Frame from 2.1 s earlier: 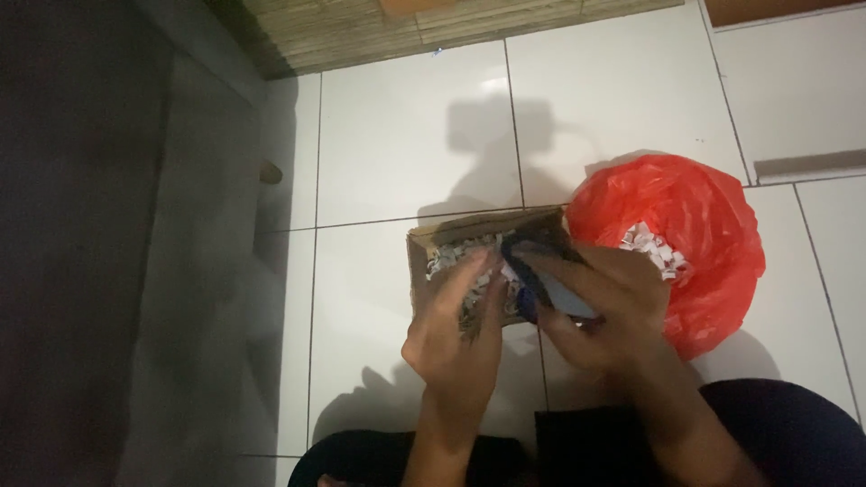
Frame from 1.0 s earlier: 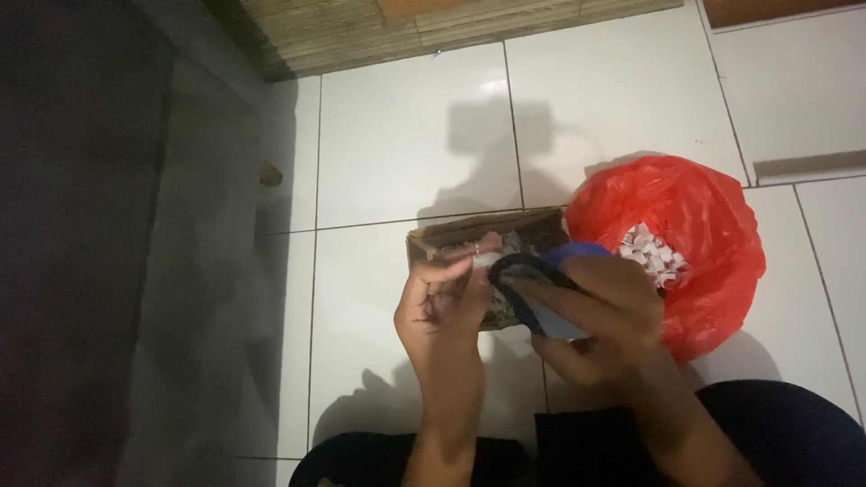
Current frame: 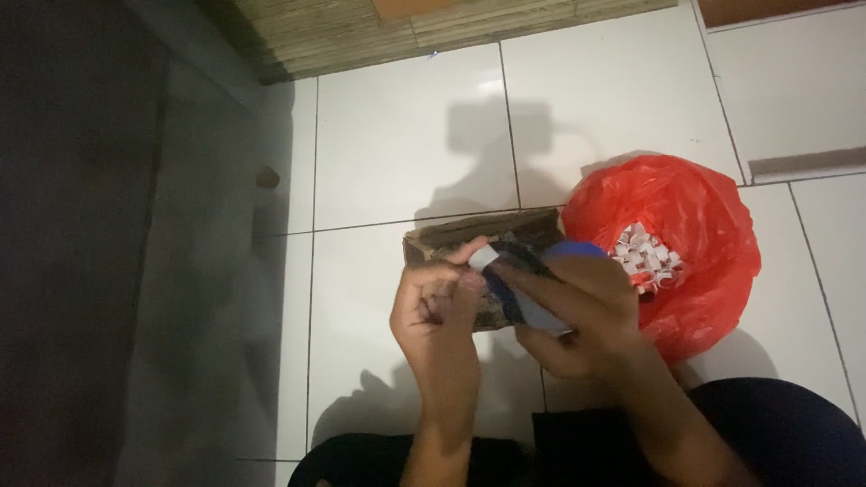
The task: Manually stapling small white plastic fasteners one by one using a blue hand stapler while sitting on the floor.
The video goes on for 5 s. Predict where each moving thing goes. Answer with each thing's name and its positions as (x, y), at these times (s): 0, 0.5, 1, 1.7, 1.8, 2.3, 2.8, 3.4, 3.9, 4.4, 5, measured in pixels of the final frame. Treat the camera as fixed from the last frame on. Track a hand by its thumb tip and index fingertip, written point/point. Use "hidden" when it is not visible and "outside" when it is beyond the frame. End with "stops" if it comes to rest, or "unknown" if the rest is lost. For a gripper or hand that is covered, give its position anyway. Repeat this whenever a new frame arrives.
blue and grey cloth: (533, 287) (531, 287) (504, 280) (528, 289) (527, 289) (495, 272) (515, 284) (552, 288) (727, 289) outside outside
small white plastic clip: (482, 258) (470, 259) (463, 264) (473, 282) (467, 280) (466, 254) (470, 263) (457, 239) hidden hidden hidden
left hand: (476, 284)/(461, 287) (476, 265)/(453, 262) (469, 264)/(425, 221) (481, 279)/(440, 215) (474, 275)/(439, 216) (472, 255)/(445, 231) (475, 257)/(450, 231) (461, 248)/(439, 230) (505, 263)/(502, 243) (635, 254)/(624, 250) (695, 358)/(680, 285)
right hand: (522, 318)/(503, 270) (507, 308)/(494, 276) (496, 291)/(481, 264) (513, 301)/(538, 331) (511, 306)/(534, 335) (495, 279)/(503, 270) (488, 298)/(498, 308) (533, 278)/(547, 294) unknown

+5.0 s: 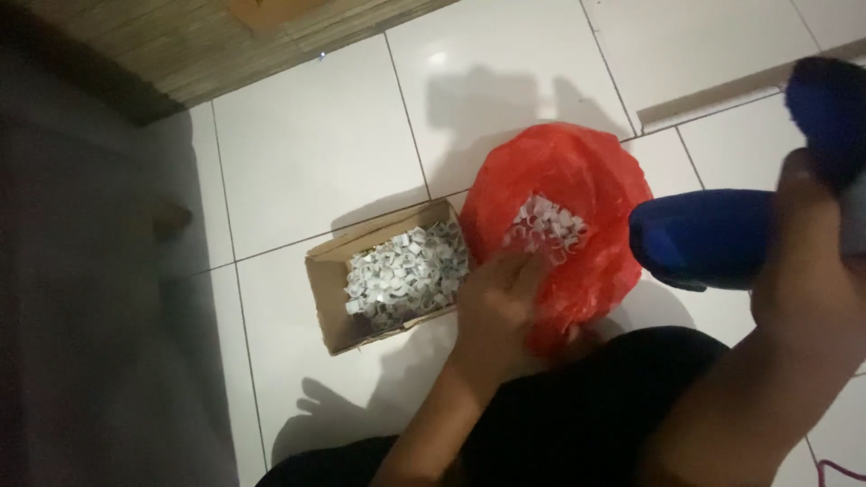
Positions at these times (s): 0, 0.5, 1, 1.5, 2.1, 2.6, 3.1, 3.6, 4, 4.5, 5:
blue and grey cloth: (751, 230) (474, 293) (392, 290) (376, 289) (395, 297) (386, 302) (357, 280) (403, 291) (423, 289) (382, 284) (374, 282)
small white plastic clip: hidden (397, 275) (351, 273) (327, 269) (337, 281) (335, 277) (327, 262) (337, 279) (335, 263) (321, 267) (317, 265)
left hand: (579, 321)/(552, 253) (396, 289)/(379, 267) (349, 281)/(326, 238) (318, 272)/(337, 249) (325, 276)/(334, 262) (323, 272)/(333, 264) (323, 263)/(323, 261) (331, 270)/(327, 259) (355, 277)/(330, 254) (334, 277)/(308, 247) (324, 271)/(265, 238)
right hand: (810, 164)/(804, 174) (475, 315)/(451, 270) (393, 321)/(370, 290) (376, 325)/(340, 270) (372, 321)/(379, 324) (360, 317)/(374, 332) (373, 302)/(344, 275) (385, 314)/(382, 311) (404, 240)/(408, 256) (366, 295)/(352, 271) (352, 295)/(348, 273)

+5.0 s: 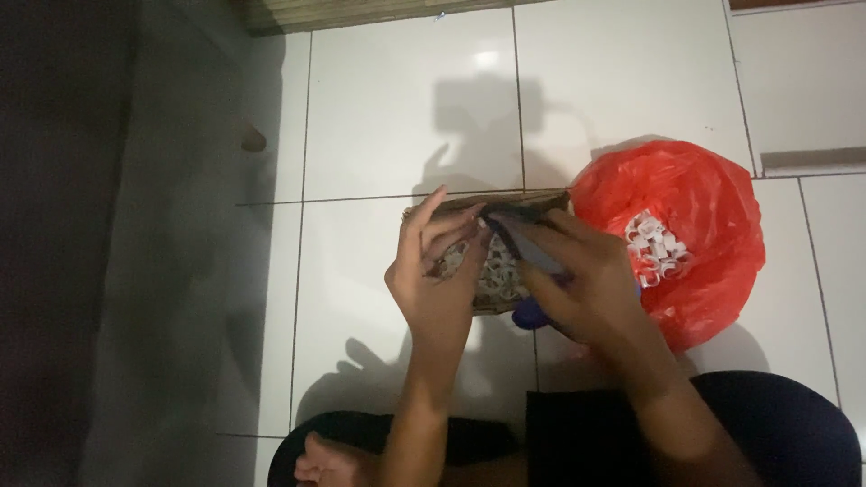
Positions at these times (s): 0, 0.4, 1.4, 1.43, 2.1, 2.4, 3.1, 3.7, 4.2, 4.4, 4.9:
blue and grey cloth: (536, 252) (531, 252) (557, 253) (560, 253) (547, 254) (545, 254) (531, 253) (539, 252) (544, 251) (547, 247) (539, 246)
small white plastic clip: (482, 222) (476, 216) (491, 219) (494, 220) (499, 232) (493, 225) (481, 213) (482, 222) (489, 218) stops
left hand: (483, 230)/(442, 183) (485, 230)/(466, 211) (488, 228)/(480, 230) (488, 229)/(481, 227) (486, 231)/(487, 224) (480, 226)/(486, 223) (484, 233)/(476, 210) (487, 236)/(476, 218) stops
right hand: (511, 259)/(508, 237) (512, 262)/(500, 232) (544, 252)/(530, 231) (544, 250)/(533, 229) (532, 261)/(530, 262) (526, 254)/(529, 264) (519, 261)/(519, 246) (520, 262)/(519, 243) (518, 255)/(514, 246) (529, 248)/(521, 243) (521, 253)/(515, 228)

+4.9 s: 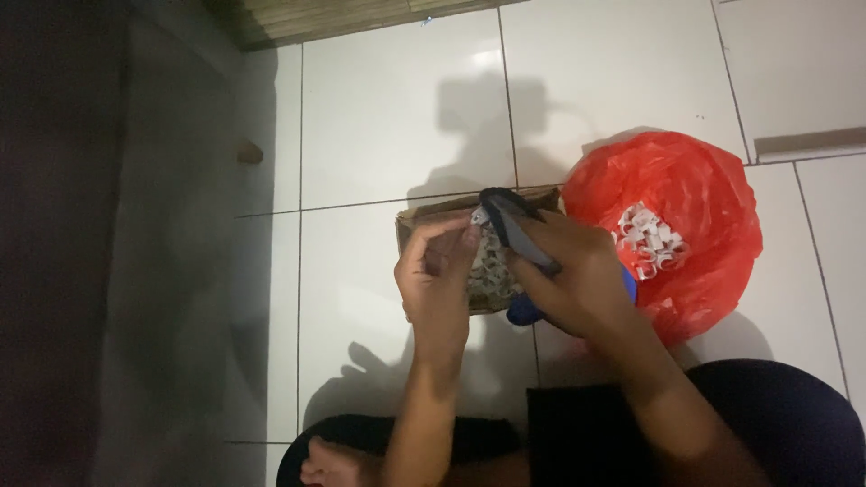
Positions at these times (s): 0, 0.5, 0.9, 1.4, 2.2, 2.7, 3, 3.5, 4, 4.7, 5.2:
blue and grey cloth: (525, 246) (522, 247) (523, 245) (514, 251) (521, 253) (540, 249) (655, 228) outside outside outside (825, 253)
small white plastic clip: (479, 216) (479, 220) (482, 221) (469, 219) (477, 225) (497, 227) hidden hidden hidden hidden hidden
left hand: (471, 235)/(467, 225) (475, 233)/(477, 216) (475, 230)/(474, 221) (470, 230)/(462, 216) (475, 238)/(469, 224) (482, 238)/(481, 228) (465, 250)/(468, 239) (616, 295)/(609, 279) (677, 230)/(664, 219) (683, 258)/(679, 234) (603, 261)/(596, 238)
right hand: (508, 254)/(501, 230) (508, 252)/(501, 224) (513, 254)/(508, 221) (495, 261)/(489, 232) (502, 258)/(501, 241) (512, 251)/(515, 245) (658, 181)/(669, 190) outside outside outside (835, 221)/(836, 220)

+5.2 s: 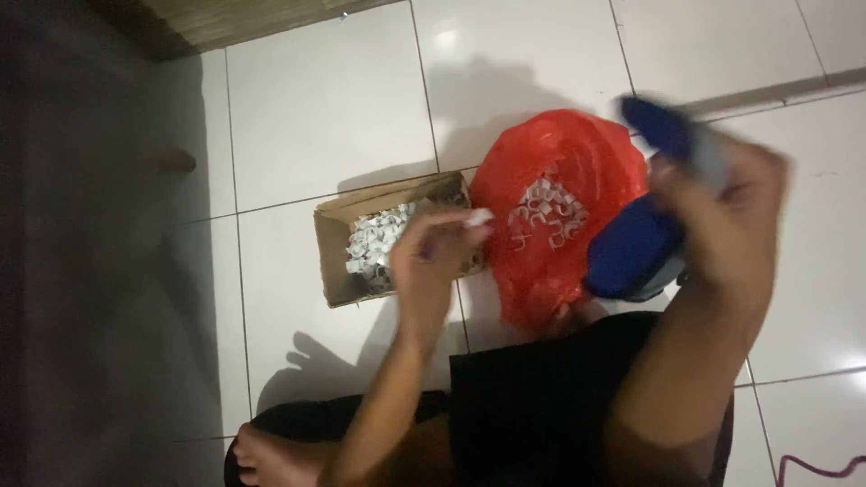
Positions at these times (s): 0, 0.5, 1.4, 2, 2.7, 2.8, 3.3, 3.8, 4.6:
blue and grey cloth: (656, 210) (413, 251) (394, 249) (430, 255) (398, 248) (390, 245) (390, 225) (417, 242) (389, 224)
small white plastic clip: (478, 218) (365, 230) (366, 226) (369, 220) (361, 218) (362, 215) (366, 205) stops
left hand: (482, 235)/(470, 215) (375, 239)/(353, 234) (367, 225)/(364, 209) (374, 220)/(362, 202) (361, 217)/(359, 208) (366, 212)/(360, 209) (367, 212)/(368, 208) (354, 208)/(351, 172) (358, 205)/(358, 184)
right hand: (660, 181)/(662, 181) (397, 270)/(387, 257) (387, 269)/(373, 238) (389, 263)/(382, 244) (373, 265)/(373, 270) (374, 264)/(381, 256) (393, 250)/(381, 220) (384, 252)/(396, 261) (389, 243)/(376, 220)

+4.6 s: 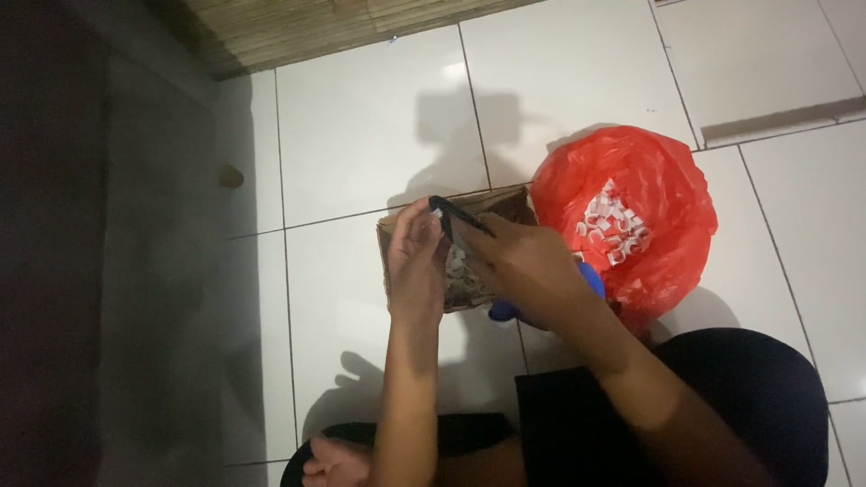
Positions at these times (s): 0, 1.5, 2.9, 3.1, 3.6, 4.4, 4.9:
blue and grey cloth: (471, 237) (502, 251) (495, 253) (495, 254) (500, 246) (502, 240) (495, 240)
small white plastic clip: (436, 214) (446, 227) (434, 220) (434, 220) (450, 225) (452, 216) (446, 211)
left hand: (435, 218)/(431, 198) (459, 231)/(451, 227) (439, 227)/(436, 233) (434, 225)/(432, 234) (460, 229)/(446, 225) (448, 227)/(448, 217) (436, 221)/(437, 212)
right hand: (471, 255)/(458, 232) (478, 258)/(466, 228) (479, 254)/(474, 249) (474, 262)/(474, 241) (485, 254)/(477, 229) (485, 251)/(476, 223) (486, 252)/(477, 234)

